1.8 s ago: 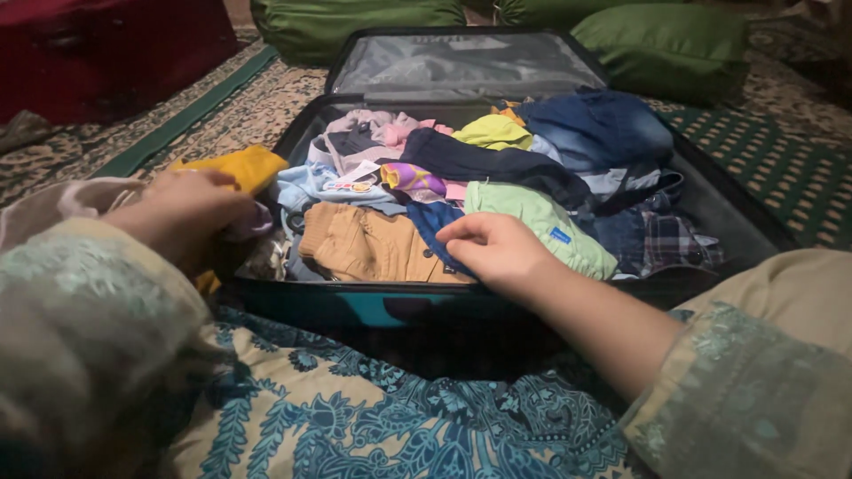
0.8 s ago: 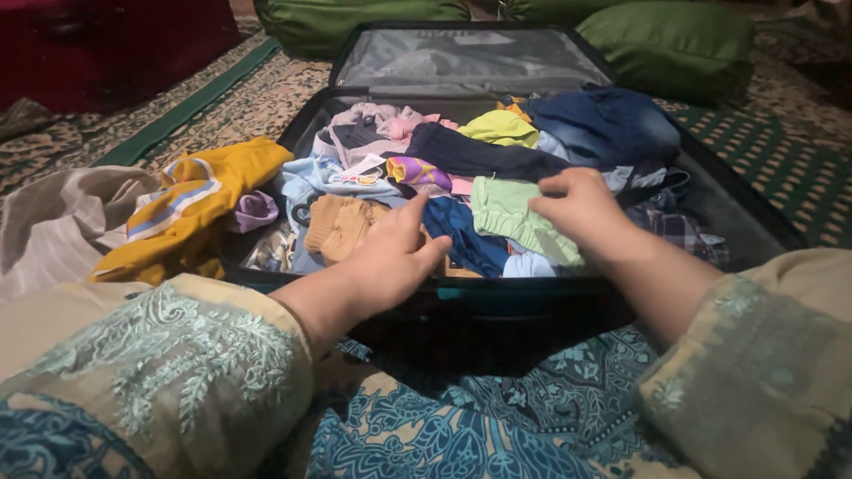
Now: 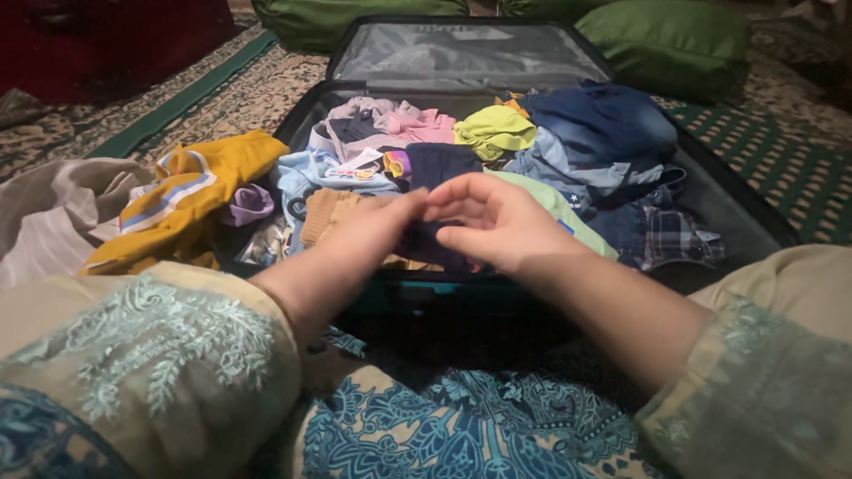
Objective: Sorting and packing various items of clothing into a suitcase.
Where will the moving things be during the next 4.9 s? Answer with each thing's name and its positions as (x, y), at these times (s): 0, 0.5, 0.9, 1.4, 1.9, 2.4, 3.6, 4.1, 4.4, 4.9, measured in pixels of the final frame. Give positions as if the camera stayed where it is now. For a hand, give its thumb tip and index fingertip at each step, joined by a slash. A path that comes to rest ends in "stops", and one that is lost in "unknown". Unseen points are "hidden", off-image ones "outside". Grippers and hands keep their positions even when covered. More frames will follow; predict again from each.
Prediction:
dark navy pants: (439, 180) (448, 205) (487, 196) (492, 196) (432, 220) (280, 111) (107, 185) (104, 210) stops
light green shorts: (552, 210) (552, 210) (552, 210) (552, 210) (552, 210) (552, 210) (552, 210) (560, 203) (547, 206) (543, 172)
left hand: (419, 191)/(436, 220) (402, 213)/(422, 202) (376, 189)/(395, 190) (383, 193)/(389, 211) (422, 216)/(412, 181) (253, 119)/(226, 55) (263, 155)/(206, 142) (281, 177)/(243, 185) (338, 178)/(311, 156) (384, 183)/(369, 152)
right hand: (442, 236)/(436, 208) (491, 186)/(485, 181) (629, 171)/(630, 162) (605, 169)/(601, 155) (461, 203)/(442, 214) (465, 224)/(458, 227) (465, 234)/(458, 238) (499, 233)/(496, 216) (494, 265)/(486, 235) (544, 200)/(551, 167)

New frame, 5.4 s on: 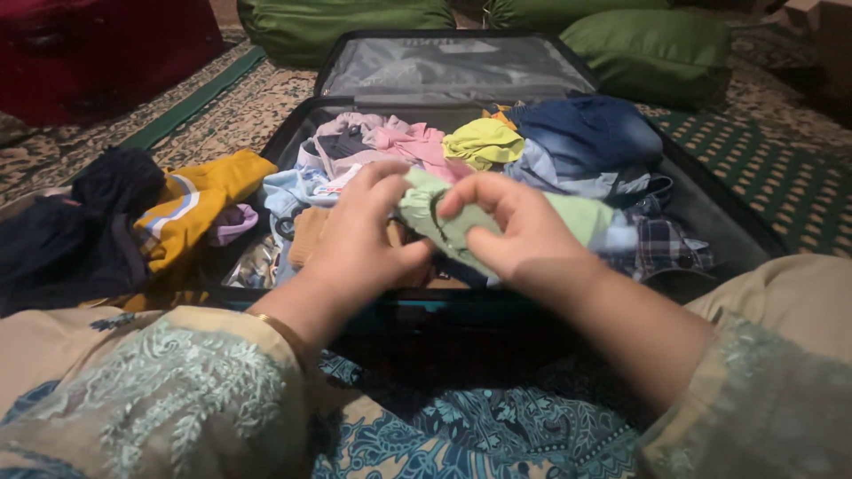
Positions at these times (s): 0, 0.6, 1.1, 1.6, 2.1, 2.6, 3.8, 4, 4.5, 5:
light green shorts: (486, 220) (394, 169) (376, 224) (383, 225) (433, 230) (432, 228) (399, 231) (404, 230) (428, 225) (433, 216)
light blue baby shirt: hidden (532, 177) (565, 215) stops
left hand: (429, 245)/(412, 186) (354, 155)/(345, 147) (341, 150)/(371, 156) (319, 130)/(365, 133) (359, 212)/(354, 188) (352, 209)/(360, 188) (379, 195)/(366, 170) (379, 201)/(382, 193) (398, 192)/(430, 206) (410, 209)/(427, 207)
right hand: (472, 242)/(443, 225) (497, 193)/(522, 151) (469, 225)/(472, 218) (497, 219)/(497, 217) (527, 197)/(516, 205) (518, 213)/(512, 216) (453, 225)/(443, 220) (455, 228)/(444, 227) (482, 185)/(455, 192) (472, 195)/(449, 205)

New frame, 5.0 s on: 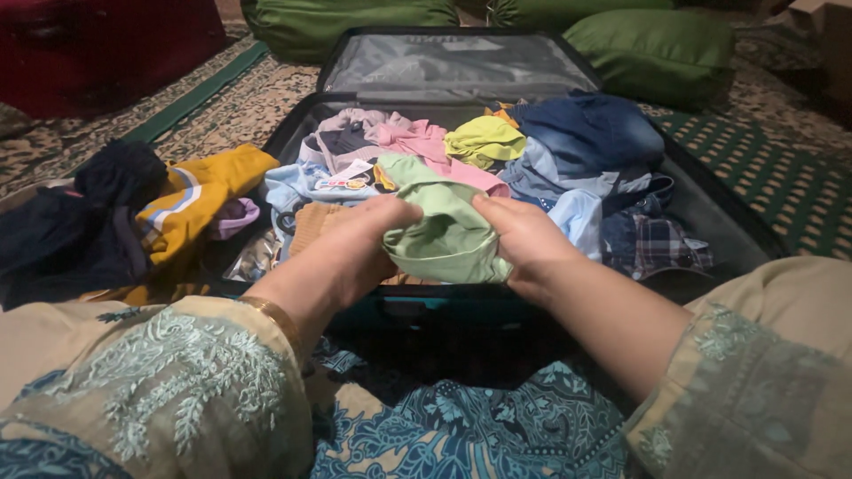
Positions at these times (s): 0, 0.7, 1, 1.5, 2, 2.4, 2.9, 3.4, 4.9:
left hand: (414, 211)/(430, 209) (419, 213)/(427, 210) (405, 215)/(413, 210) (413, 220)/(414, 219) (400, 199)/(417, 191) (393, 186)/(414, 194) (396, 185)/(423, 192) (415, 186)/(435, 197) (294, 172)/(312, 176)
right hand: (477, 198)/(453, 207) (463, 198)/(440, 205) (441, 225)/(429, 211) (445, 222)/(435, 211) (460, 208)/(445, 206) (462, 203)/(446, 204) (481, 193)/(461, 196) (470, 199)/(451, 186) (539, 188)/(530, 183)

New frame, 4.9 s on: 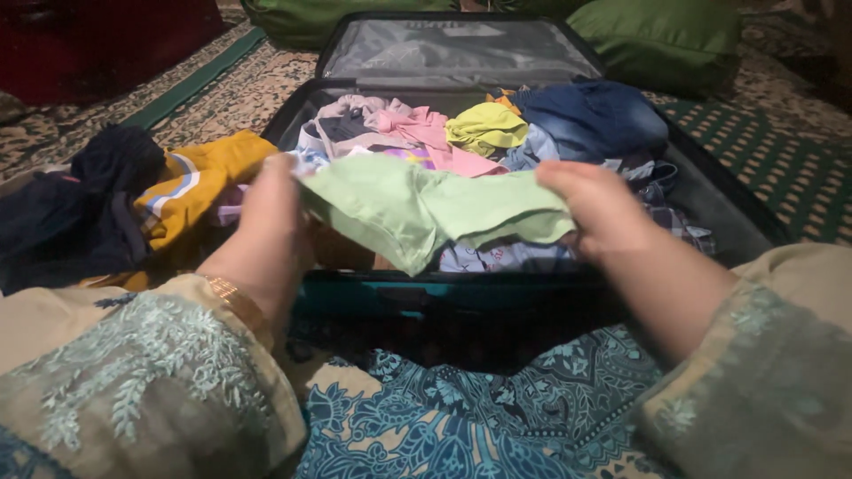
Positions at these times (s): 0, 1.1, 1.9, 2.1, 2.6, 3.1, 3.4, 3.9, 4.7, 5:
light green shorts: (433, 206) (447, 176) (407, 195) (396, 208) (408, 195) (405, 179) (264, 104) (158, 120) (102, 161) (96, 200)
light blue fish-print shorts: (503, 257) (503, 257) (503, 257) (503, 257) (503, 257) (503, 257) (503, 257) (503, 257) (432, 216) (430, 217)
left hand: (292, 157)/(311, 162) (371, 166)/(374, 152) (392, 169)/(389, 183) (374, 183)/(376, 198) (359, 157)/(386, 163) (361, 173)/(344, 129) (240, 143)/(263, 98) (216, 137)/(184, 101) (124, 122)/(42, 161) (151, 122)/(203, 137)
right hand: (542, 175)/(533, 169) (554, 166)/(538, 128) (414, 282)/(376, 240) (413, 280)/(380, 276) (448, 212)/(453, 174) (463, 205)/(470, 171) (450, 218)/(450, 196) (432, 261)/(428, 215) (430, 268)/(427, 223) (432, 266)/(428, 230)

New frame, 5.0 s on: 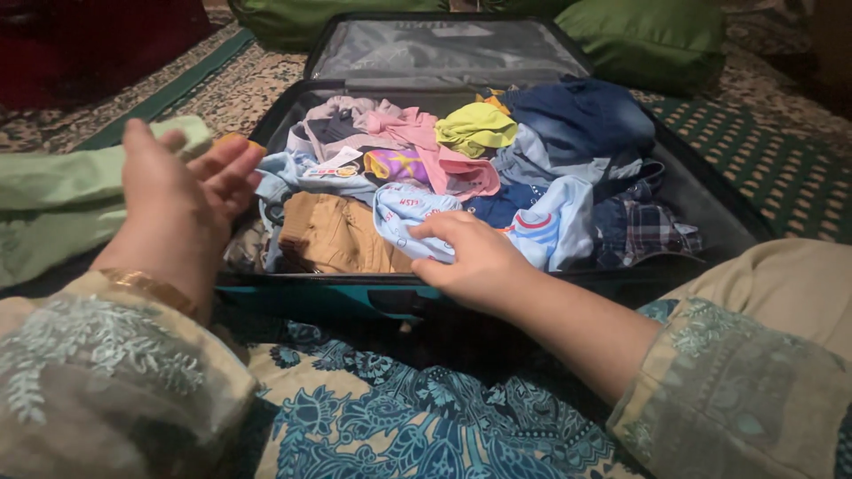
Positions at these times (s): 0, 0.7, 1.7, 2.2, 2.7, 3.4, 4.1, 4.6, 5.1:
light blue fish-print shorts: (413, 220) (410, 219) (422, 215) (431, 207) (421, 147) (432, 197) (450, 219) (457, 149) (446, 242)
left hand: (132, 124)/(188, 139) (230, 119)/(225, 118) (412, 197)/(418, 176) (349, 172)/(364, 143) (328, 125)/(327, 102) (346, 171)/(355, 173) (464, 239)/(470, 250) (399, 180)/(412, 175) (391, 189)/(394, 188)
right hand: (420, 267)/(417, 231) (421, 265)/(418, 242) (425, 232)/(420, 214) (531, 154)/(518, 154) (562, 116)/(550, 101) (541, 173)/(529, 175) (449, 197)/(449, 201) (546, 106)/(505, 94) (483, 174)/(461, 182)

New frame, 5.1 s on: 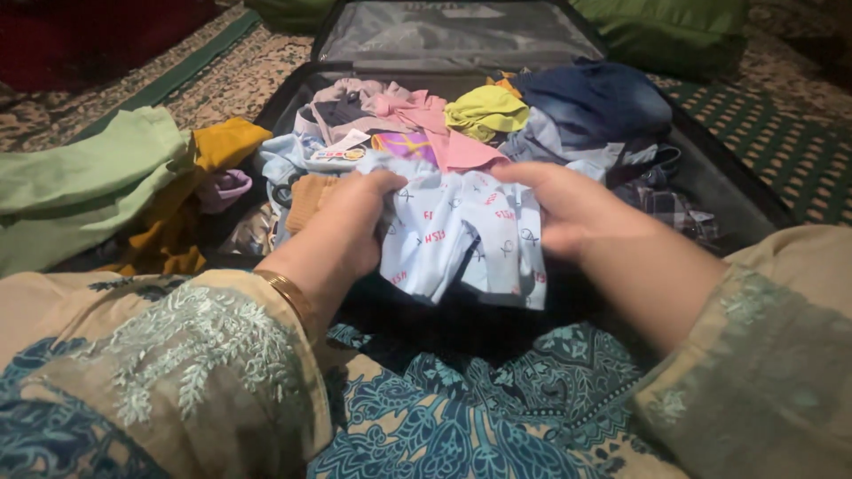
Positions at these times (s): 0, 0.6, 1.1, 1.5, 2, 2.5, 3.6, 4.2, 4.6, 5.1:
light blue fish-print shorts: (457, 233) (447, 218) (446, 223) (445, 190) (459, 210) (417, 245) stops
light blue baby shirt: (583, 191) (583, 191) (583, 191) (583, 191) (583, 191) (571, 186) (443, 193) (436, 200) (462, 186) (449, 191)
left hand: (400, 178)/(404, 177) (372, 203)/(363, 173) (365, 196)/(376, 182) (376, 183)/(357, 126) (382, 213)/(375, 179) (421, 229)/(421, 182) (409, 195)/(400, 198) (423, 193)/(419, 202) (365, 167)/(364, 169) (307, 156)/(280, 139)
right hand: (496, 164)/(472, 171) (513, 210)/(514, 188) (510, 219)/(491, 211) (517, 198)/(502, 145) (550, 188)/(557, 154) (538, 189)/(547, 190) (471, 196)/(464, 190) (447, 215)/(450, 205) (556, 138)/(545, 138) (640, 131)/(634, 130)

